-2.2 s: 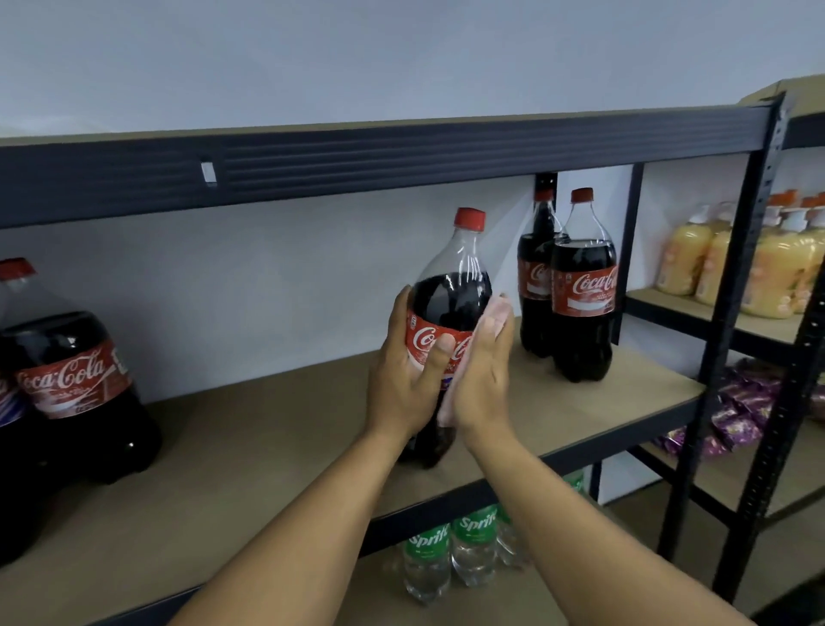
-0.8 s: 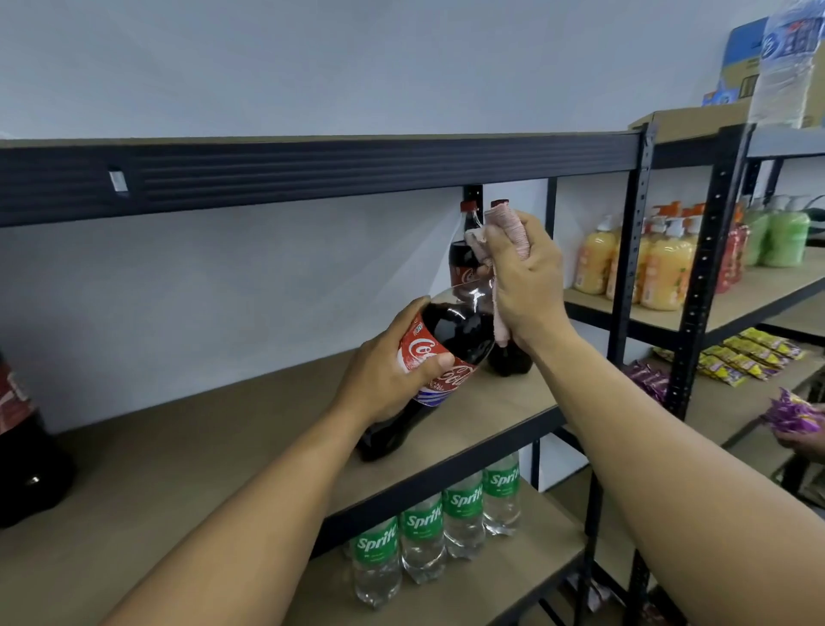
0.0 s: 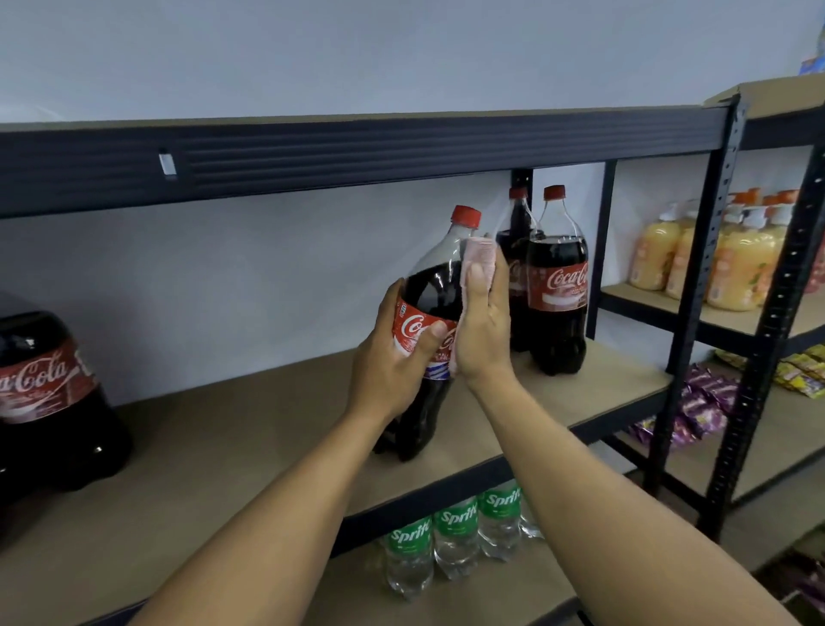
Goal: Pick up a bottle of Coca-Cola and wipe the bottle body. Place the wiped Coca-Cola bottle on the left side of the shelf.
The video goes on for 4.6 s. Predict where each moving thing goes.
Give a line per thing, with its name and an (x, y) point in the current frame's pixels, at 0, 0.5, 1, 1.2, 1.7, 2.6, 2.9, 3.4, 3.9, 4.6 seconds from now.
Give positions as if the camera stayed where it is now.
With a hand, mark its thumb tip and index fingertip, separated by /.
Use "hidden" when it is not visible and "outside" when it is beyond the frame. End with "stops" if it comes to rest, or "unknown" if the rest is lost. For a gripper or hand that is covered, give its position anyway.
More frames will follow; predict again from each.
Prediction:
large Coca-Cola bottle: (429, 336) (370, 339) (375, 340) (377, 343) (281, 366) outside outside outside outside outside
pink cloth: (474, 278) (418, 359) (465, 392) (460, 405) stops
left hand: (438, 321)/(406, 280) (368, 314)/(349, 289) (369, 318)/(347, 293) (376, 361)/(354, 332) (305, 407)/(276, 366) (37, 474)/outside (19, 477)/outside (37, 482)/outside (28, 484)/outside outside
right hand: (470, 263)/(478, 241) (418, 344)/(400, 329) (428, 357)/(432, 352) (390, 377)/(401, 344) (311, 399)/(327, 358) (47, 473)/(80, 409) (77, 491)/(85, 423) (79, 501)/(96, 446) (82, 512)/(90, 454) (83, 495)/(93, 475)

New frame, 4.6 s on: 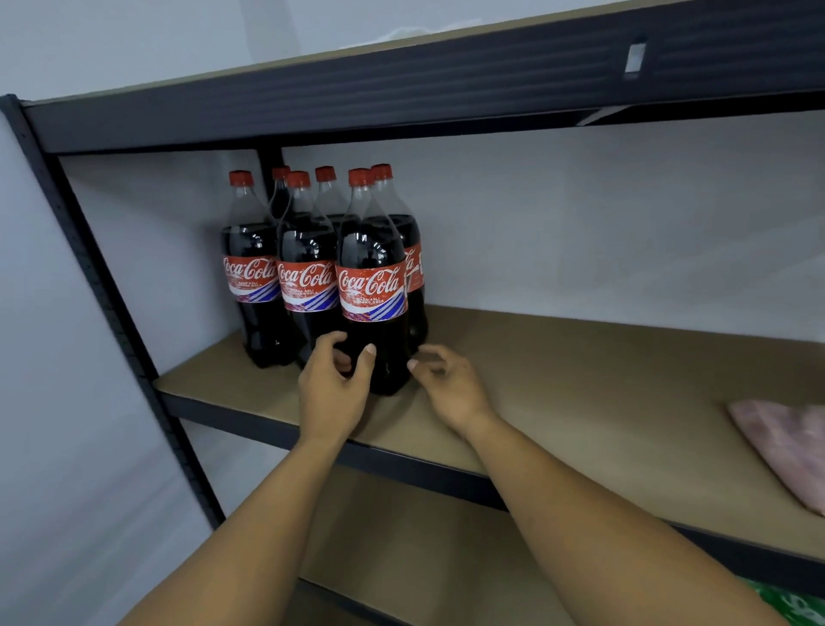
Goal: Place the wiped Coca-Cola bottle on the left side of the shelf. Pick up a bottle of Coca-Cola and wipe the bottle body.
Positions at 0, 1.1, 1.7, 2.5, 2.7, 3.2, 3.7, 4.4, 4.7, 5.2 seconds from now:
large Coca-Cola bottle: hidden outside outside (822, 360) (785, 354) (765, 349) (769, 346) (776, 343) (795, 348) (808, 354)
pink cloth: (788, 448) (788, 448) (788, 448) (788, 448) (788, 448) (820, 443) outside (799, 413) outside outside
left hand: (372, 348)/(351, 336) outside outside (793, 364)/outside (764, 352)/(796, 250) (783, 299)/(757, 266) (754, 285)/(754, 268) (778, 293)/(747, 256) (793, 301)/(736, 255) (817, 314)/(748, 249)
right hand: (411, 361)/(415, 349) outside outside outside (799, 361)/outside (793, 462)/(821, 454) outside outside/(810, 340) outside outside

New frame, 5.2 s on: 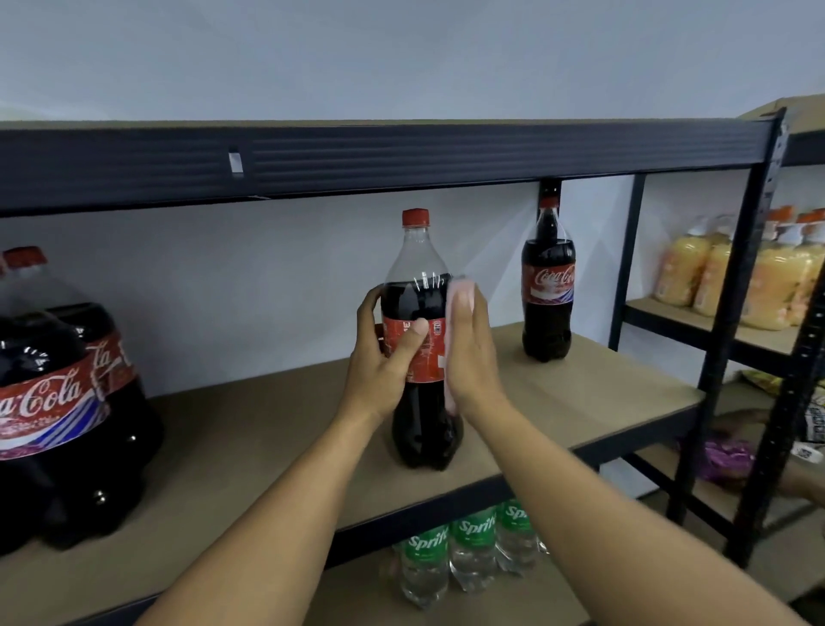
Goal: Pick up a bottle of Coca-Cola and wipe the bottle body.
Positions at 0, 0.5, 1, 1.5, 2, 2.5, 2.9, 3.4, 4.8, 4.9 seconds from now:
pink cloth: (454, 329) (463, 388) (466, 332) (445, 247) (465, 387) (467, 389) (440, 258) (460, 280) (460, 332) (446, 267)
right hand: (457, 281)/(450, 273) (464, 343)/(450, 331) (466, 309)/(453, 294) (445, 245)/(446, 226) (469, 366)/(457, 344) (469, 369)/(460, 343) (425, 248)/(445, 218) (451, 260)/(449, 249) (447, 317)/(465, 285) (435, 258)/(450, 227)

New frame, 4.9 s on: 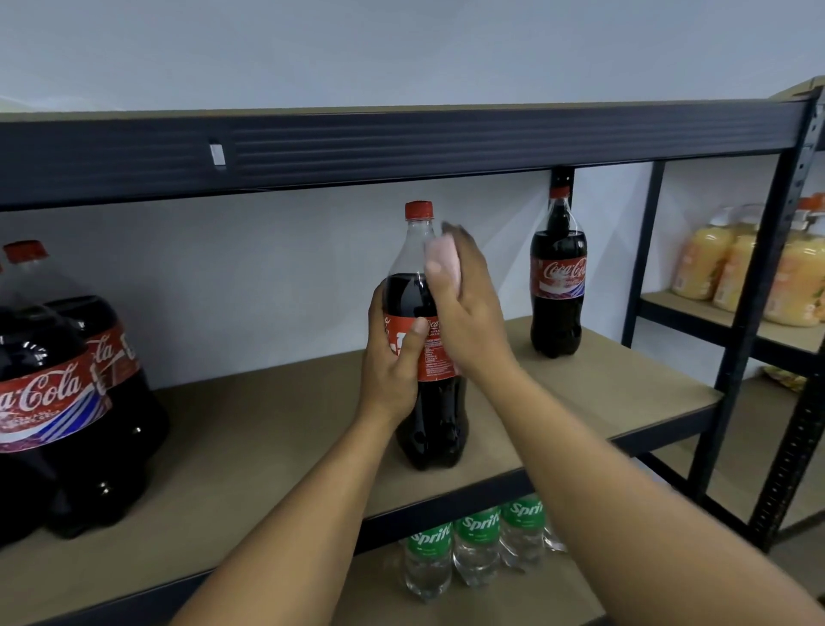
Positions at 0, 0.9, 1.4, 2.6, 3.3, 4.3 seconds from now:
pink cloth: (445, 263) (466, 327) (470, 367) (470, 357) (469, 360) (437, 234)
right hand: (434, 254)/(451, 220) (466, 314)/(446, 306) (471, 359)/(458, 337) (469, 331)/(447, 322) (470, 353)/(458, 328) (440, 231)/(436, 211)

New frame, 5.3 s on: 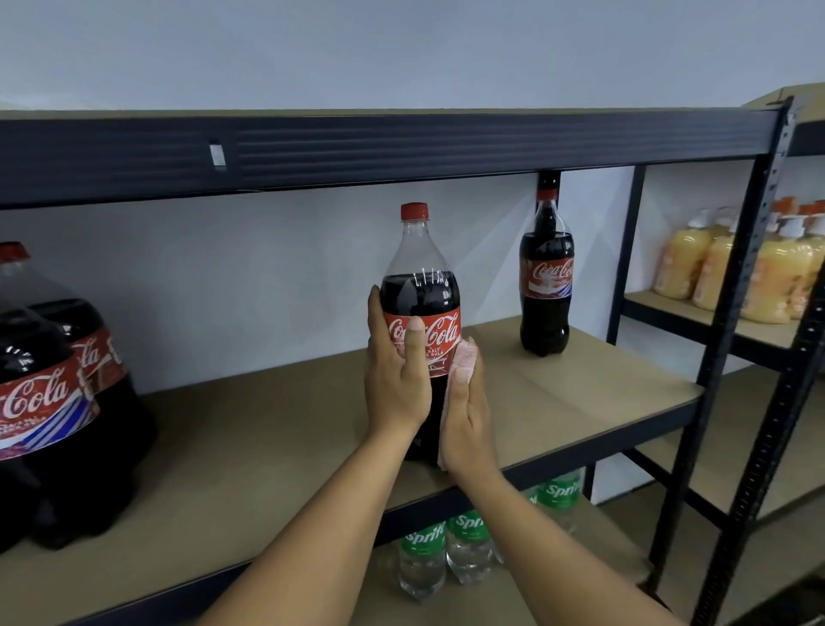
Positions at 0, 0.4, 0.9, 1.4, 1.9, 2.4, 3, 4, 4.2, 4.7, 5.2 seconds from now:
large Coca-Cola bottle: (421, 341) (420, 341) (453, 344) (501, 357) (534, 363) (541, 360) (516, 344) (411, 334) (408, 335) (405, 338) (312, 341)
pink cloth: (459, 372) (457, 377) (490, 223) (562, 304) (623, 232) (629, 248) (592, 234) (456, 347) (464, 377) (488, 402) (488, 402)
left hand: (414, 318)/(379, 283) (414, 308)/(384, 281) (450, 310)/(424, 273) (510, 343)/(485, 276) (559, 374)/(526, 288) (565, 377)/(533, 287) (533, 358)/(499, 279) (409, 306)/(379, 275) (407, 307)/(377, 276) (411, 385)/(368, 331) (323, 383)/(286, 335)
right hand: (465, 358)/(451, 333) (461, 366)/(460, 337) (495, 220)/(509, 194) (609, 247)/(587, 223) (607, 212)/(607, 201) (613, 220)/(613, 210) (586, 210)/(604, 182) (458, 336)/(464, 317) (463, 376)/(473, 352) (424, 367)/(429, 339) (334, 367)/(343, 334)

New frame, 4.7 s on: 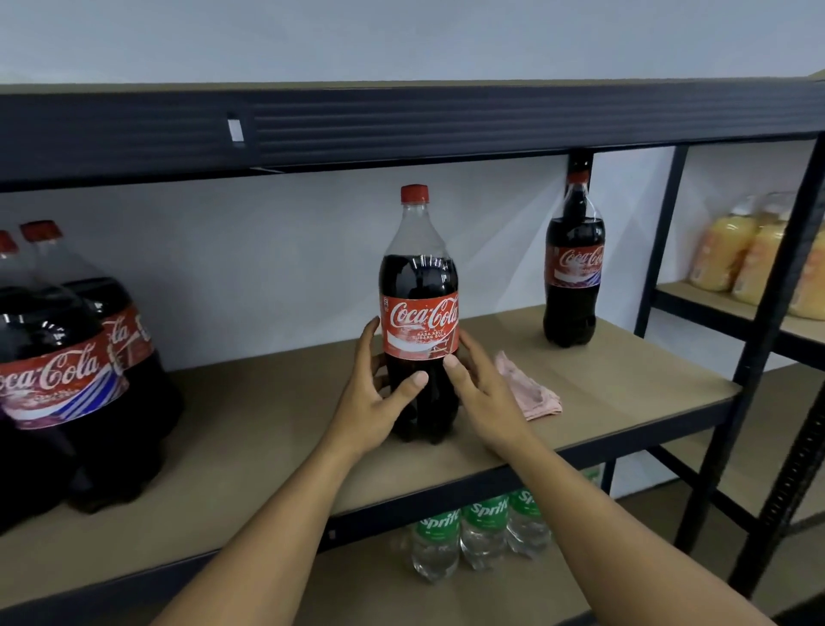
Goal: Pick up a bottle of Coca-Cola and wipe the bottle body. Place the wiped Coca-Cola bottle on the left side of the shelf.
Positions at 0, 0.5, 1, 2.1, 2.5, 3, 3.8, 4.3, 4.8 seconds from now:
large Coca-Cola bottle: (420, 324) (327, 325) (209, 336) (180, 331) (179, 330) (173, 327) (166, 329) hidden hidden
left hand: (426, 372)/(383, 317) (338, 367)/(302, 319) (234, 375)/(195, 342) (198, 381)/(158, 356) (210, 390)/(155, 361) (209, 391)/(152, 363) (420, 328)/(415, 313) (546, 294)/(524, 278) (556, 295)/(535, 276)
right hand: (440, 354)/(446, 326) (349, 352)/(359, 319) (249, 372)/(259, 336) (237, 401)/(244, 357) (233, 400)/(240, 354) (228, 396)/(234, 355) (475, 336)/(471, 332) (587, 322)/(596, 316) (582, 302)/(597, 287)

